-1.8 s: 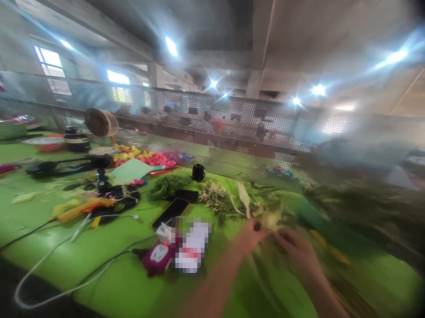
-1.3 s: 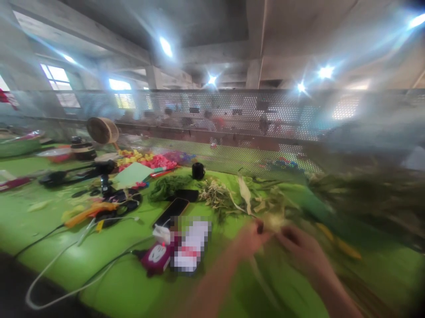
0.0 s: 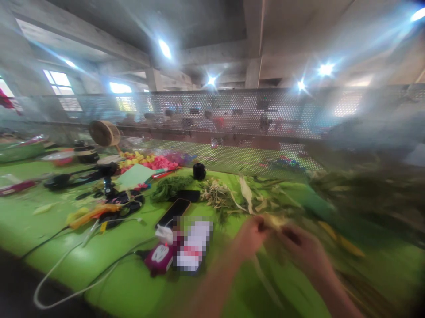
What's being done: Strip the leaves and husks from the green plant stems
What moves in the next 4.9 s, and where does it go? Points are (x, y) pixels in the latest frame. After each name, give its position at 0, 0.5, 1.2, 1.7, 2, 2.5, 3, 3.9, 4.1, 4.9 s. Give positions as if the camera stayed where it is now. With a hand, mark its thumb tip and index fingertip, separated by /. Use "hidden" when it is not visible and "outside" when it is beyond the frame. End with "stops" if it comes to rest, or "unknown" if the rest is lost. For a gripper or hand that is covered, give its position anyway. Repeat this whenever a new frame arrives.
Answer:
green plant stem with pale leaves: (274, 224) (284, 231) (248, 210) (275, 222) (278, 224) (277, 226) (278, 218) (275, 221) stops
left hand: (274, 231)/(276, 226) (286, 239)/(283, 237) (252, 208)/(252, 206) (275, 229)/(271, 228) (274, 228)/(272, 229) (268, 231)/(271, 231) (264, 210)/(261, 215) (277, 227)/(275, 225) (277, 228)/(277, 223) (285, 236)/(281, 223)
right hand: (278, 234)/(280, 240) (283, 234)/(284, 238) (300, 222)/(299, 225) (277, 230)/(283, 241) (278, 230)/(277, 233) (277, 234)/(276, 242) (295, 226)/(298, 235) (279, 228)/(279, 235) (279, 227)/(280, 239) unknown

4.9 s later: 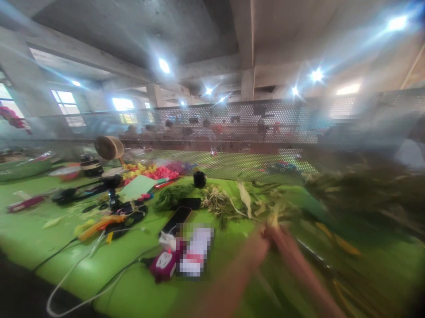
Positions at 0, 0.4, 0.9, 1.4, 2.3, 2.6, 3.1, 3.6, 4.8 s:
green plant stem with pale leaves: (272, 223) (253, 217) (251, 214) (258, 217) (250, 216) (232, 208) (251, 220) (270, 229) (285, 231)
left hand: (281, 236)/(277, 225) (257, 215)/(259, 212) (257, 216)/(259, 213) (267, 221)/(269, 216) (254, 212)/(257, 212) (238, 203)/(240, 205) (255, 216)/(258, 221) (274, 231)/(276, 231) (281, 235)/(280, 240)

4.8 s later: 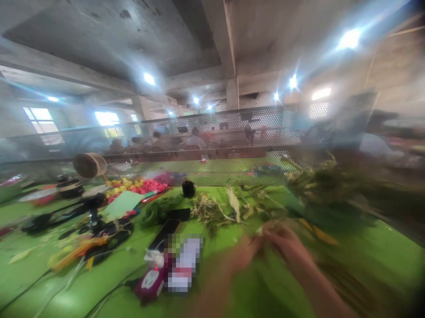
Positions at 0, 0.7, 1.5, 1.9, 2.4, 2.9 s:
green plant stem with pale leaves: (267, 231) (234, 220) (236, 221) (237, 220) (236, 218) (260, 232)
left hand: (263, 236)/(263, 240) (229, 211)/(235, 224) (234, 215)/(242, 222) (231, 214)/(239, 221) (234, 215)/(241, 223) (262, 239)/(263, 241)
right hand: (264, 229)/(265, 232) (260, 228)/(257, 228) (243, 245)/(244, 252) (241, 254)/(242, 252) (241, 253)/(241, 252) (259, 229)/(257, 233)

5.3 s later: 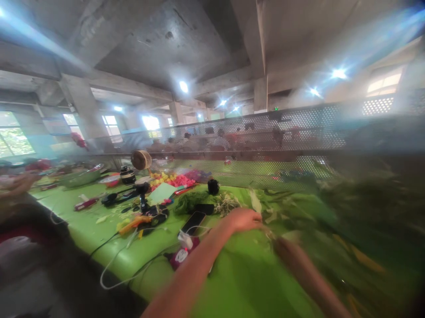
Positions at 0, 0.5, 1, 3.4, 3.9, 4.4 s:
green plant stem with pale leaves: (267, 231) (273, 217) (259, 213) (293, 234) (291, 231) hidden
left hand: (264, 226)/(261, 226) (280, 234)/(287, 244) (268, 227)/(273, 237) (280, 246)/(288, 257) unknown
right hand: (276, 238)/(274, 250) (279, 236)/(276, 242) (267, 242)/(265, 248) (291, 227)/(296, 236) (290, 227)/(295, 237) (310, 224)/(307, 224)

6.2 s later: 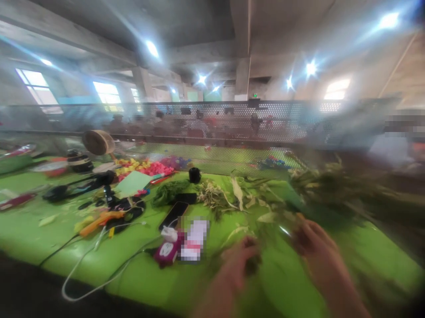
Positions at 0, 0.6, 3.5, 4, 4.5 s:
green plant stem with pale leaves: (244, 240) (254, 236) (265, 240) (266, 236) (267, 233)
yellow-handled scissors: (302, 246) (319, 239) hidden (317, 264) hidden
left hand: (263, 249)/(258, 246) (258, 244)/(253, 239) (284, 242)/(291, 231) (280, 233)/(281, 226) (283, 231)/(283, 224)
right hand: (305, 226)/(304, 226) (326, 232)/(322, 236) unknown

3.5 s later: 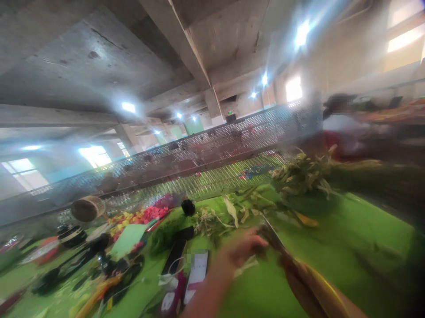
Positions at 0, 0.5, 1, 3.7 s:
green plant stem with pale leaves: (252, 252) (254, 247) (256, 244) (246, 227)
left hand: (267, 247)/(274, 233) (264, 239)/(266, 232) (266, 236)/(268, 229) (246, 238)/(252, 237)

